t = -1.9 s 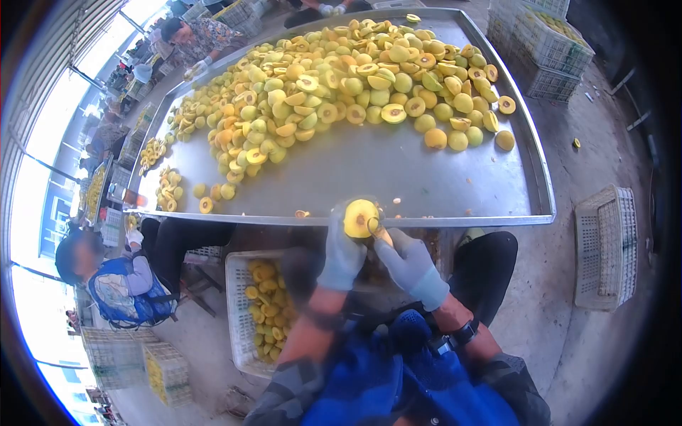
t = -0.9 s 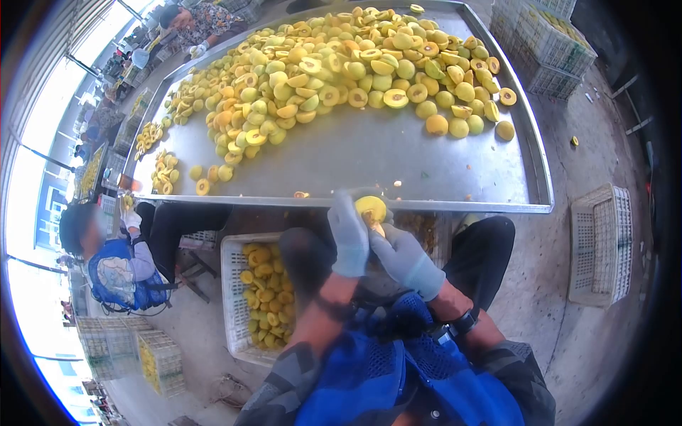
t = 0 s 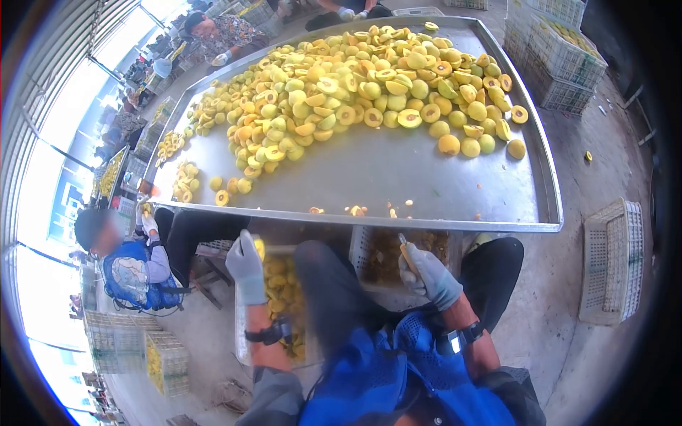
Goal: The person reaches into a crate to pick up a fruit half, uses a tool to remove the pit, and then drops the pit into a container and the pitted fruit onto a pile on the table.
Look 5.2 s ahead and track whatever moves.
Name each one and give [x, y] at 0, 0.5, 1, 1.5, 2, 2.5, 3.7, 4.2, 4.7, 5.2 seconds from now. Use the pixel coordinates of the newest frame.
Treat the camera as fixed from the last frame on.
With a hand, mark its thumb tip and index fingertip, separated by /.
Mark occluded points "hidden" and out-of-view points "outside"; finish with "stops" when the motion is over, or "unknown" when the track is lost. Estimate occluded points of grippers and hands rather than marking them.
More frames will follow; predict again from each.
wooden-handled pitting tool: [406, 251] [405, 233] [400, 230] [381, 244] [394, 243] [394, 246] [425, 250] [410, 242] [413, 240] [401, 235]
yellow peach half: hidden hidden [273, 158] [342, 209] [381, 232] [388, 229] [378, 229] hidden hidden hidden
yellow peach half: hidden hidden hidden [307, 198] [307, 198] [307, 198] [307, 198] [307, 198] [316, 196] [374, 200]
left hand: [244, 232]/[253, 238] [264, 161]/[264, 164] [270, 157]/[270, 156] [353, 216]/[339, 196] [358, 215]/[382, 208] [355, 212]/[389, 211] [392, 232]/[374, 210] [259, 225]/[259, 222] [321, 187]/[306, 192] [358, 212]/[376, 192]
right hand: [412, 243]/[406, 267] [406, 235]/[401, 254] [401, 233]/[395, 249] [379, 258]/[377, 264] [392, 252]/[393, 257] [390, 252]/[391, 257] [438, 242]/[427, 275] [416, 243]/[409, 264] [417, 244]/[408, 263] [403, 239]/[393, 253]

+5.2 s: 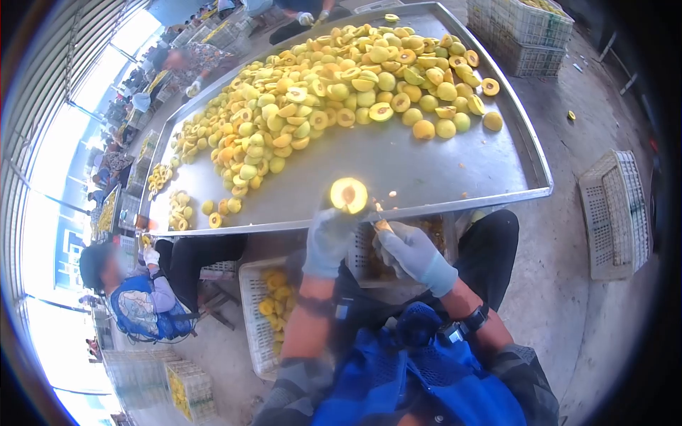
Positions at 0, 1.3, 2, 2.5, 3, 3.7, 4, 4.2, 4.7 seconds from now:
wooden-handled pitting tool: [382, 226] [377, 228] [377, 240] [384, 249] [398, 256] [388, 246] [384, 243] [384, 244] [382, 234]
yellow peach half: [348, 196] [364, 222] [367, 227] [380, 234] [374, 223] hidden hidden hidden hidden
left hand: [335, 210]/[351, 188] [348, 210]/[367, 202] [336, 214]/[369, 214] [367, 219]/[389, 223] [387, 213]/[390, 208] [251, 216]/[247, 213] [288, 162]/[272, 158] [289, 167]/[275, 160] [331, 195]/[323, 185]
right hand: [384, 229]/[377, 245] [376, 237]/[367, 241] [373, 250]/[371, 257] [383, 258]/[378, 282] [404, 239]/[394, 271] [388, 236]/[390, 259] [385, 241]/[389, 259] [384, 245]/[385, 261] [385, 247]/[376, 245]

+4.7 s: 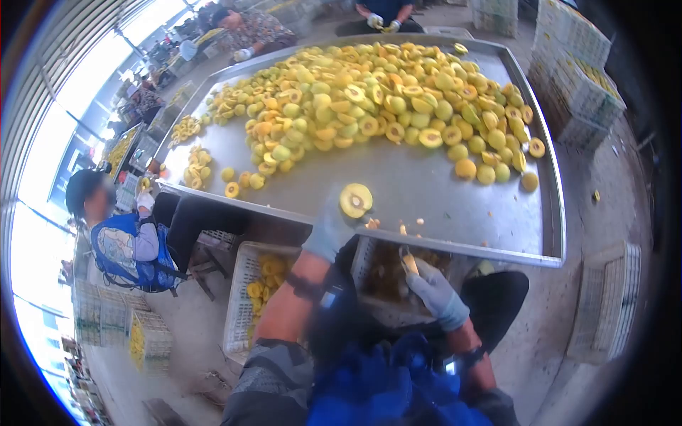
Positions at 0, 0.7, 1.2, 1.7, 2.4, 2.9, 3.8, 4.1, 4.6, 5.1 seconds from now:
wooden-handled pitting tool: [409, 261] [414, 252] [399, 251] [391, 260] [395, 283] [414, 270] [405, 261] [403, 267] [410, 270] [412, 270]
greenish-yellow peach half: [356, 200] [402, 241] [389, 240] [386, 243] [396, 260] [294, 253] hidden hidden hidden hidden
left hand: [372, 208]/[365, 195] [396, 234]/[408, 221] [362, 224]/[391, 222] [363, 223]/[397, 230] [385, 227]/[411, 257] [273, 233]/[297, 236] [330, 132]/[319, 140] [333, 133]/[327, 140] [336, 129]/[322, 134] [312, 151]/[321, 142]
right hand: [410, 274]/[399, 268] [414, 262]/[412, 262] [397, 257]/[395, 265] [390, 265]/[388, 292] [405, 270]/[395, 289] [418, 268]/[417, 294] [408, 267]/[403, 274] [405, 271]/[402, 278] [410, 273]/[408, 281] [414, 275]/[408, 287]

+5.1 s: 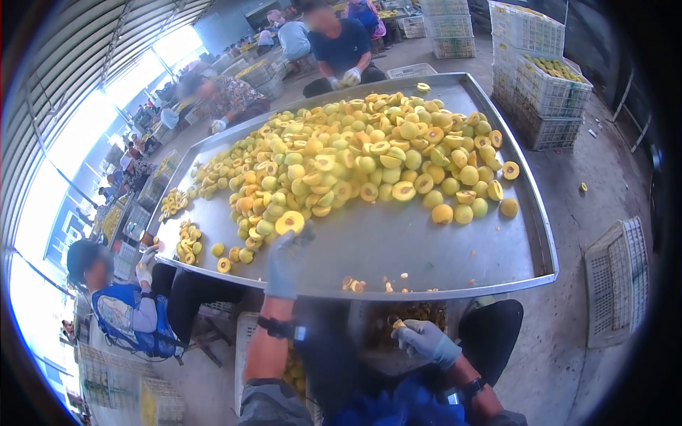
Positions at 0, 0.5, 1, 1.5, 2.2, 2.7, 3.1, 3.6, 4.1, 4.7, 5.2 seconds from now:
wooden-handled pitting tool: [399, 325] [383, 329] [377, 327] [379, 327] [387, 326] [387, 346] [403, 335] [406, 329] [405, 313] [398, 314] [405, 319]
orange-yellow peach half: [290, 224] [354, 298] [363, 314] [369, 316] [380, 314] [389, 321] [354, 300] [258, 365] hidden hidden hidden
left hand: [287, 231]/[295, 221] [373, 310]/[356, 289] [380, 317]/[365, 293] [338, 298]/[369, 297] [357, 300]/[382, 299] [371, 294]/[399, 303] [358, 302]/[354, 286] [239, 354]/[229, 346] [323, 230]/[311, 219] [332, 211]/[317, 195] [326, 226]/[314, 219]
right hand: [401, 330]/[397, 340] [382, 343]/[379, 330] [376, 340]/[383, 337] [377, 338]/[389, 335] [382, 335]/[379, 342] [394, 331]/[387, 358] [414, 324]/[400, 351] [410, 319]/[404, 341] [409, 312]/[402, 330] [399, 321]/[398, 331] [406, 325]/[403, 336]

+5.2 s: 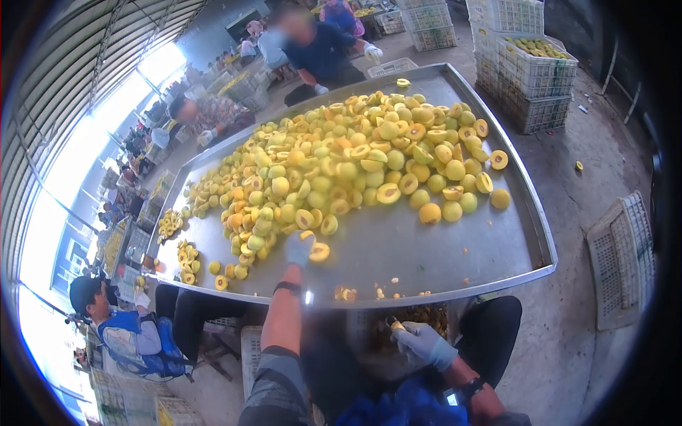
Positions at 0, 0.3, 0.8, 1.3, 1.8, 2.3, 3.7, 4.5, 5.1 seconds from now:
wooden-handled pitting tool: [396, 326] [396, 317] [383, 313] [379, 320] [378, 334] [386, 344] [394, 325] [380, 333] [380, 329]
yellow peach half: [307, 237] [313, 256] [367, 304] [366, 310] [377, 321] [370, 318] hidden hidden hidden
yellow peach half: [319, 252] [317, 257] [314, 270] [314, 270] [314, 270] [314, 270] [336, 252] [358, 314] [357, 334]
left hand: [314, 237]/[302, 231] [298, 251]/[312, 247] [361, 304]/[363, 287] [352, 299]/[370, 287] [358, 297]/[389, 311] [363, 298]/[381, 301] [339, 252]/[332, 244] [339, 314]/[355, 288] [346, 337]/[358, 308]
right hand: [397, 332]/[396, 343] [396, 327]/[390, 327] [381, 325]/[382, 317] [375, 328]/[376, 330] [376, 340]/[375, 363] [397, 333]/[391, 360] [396, 320]/[390, 339] [380, 344]/[380, 331] [380, 337]/[373, 341]

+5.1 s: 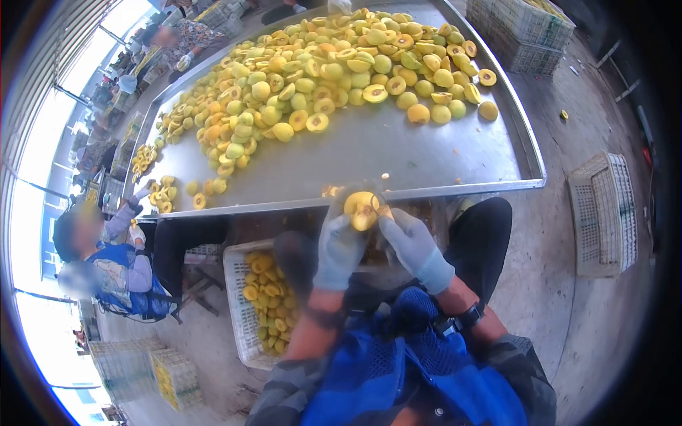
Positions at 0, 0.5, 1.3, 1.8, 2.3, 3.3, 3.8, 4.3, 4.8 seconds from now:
wooden-handled pitting tool: [383, 211] [396, 212] [379, 214] [375, 221] [372, 226] [370, 233] [370, 254] [383, 265] [395, 237]
yellow peach half: [361, 210] [369, 209] [371, 205] [366, 211] [363, 217] [368, 221] [375, 235] [385, 245] [337, 208]
left hand: [348, 217]/[358, 186] [366, 233]/[360, 187] [355, 193]/[367, 181] [339, 193]/[365, 192] [333, 197]/[365, 196] [342, 198]/[371, 202] [367, 216]/[384, 226] [388, 222]/[396, 239] [361, 205]/[341, 185]
right hand: [383, 219]/[375, 227] [395, 218]/[389, 229] [379, 220]/[372, 237] [372, 228]/[366, 241] [375, 232]/[365, 251] [371, 243]/[362, 266] [375, 247]/[375, 275] [386, 246]/[381, 276] [399, 220]/[394, 251]

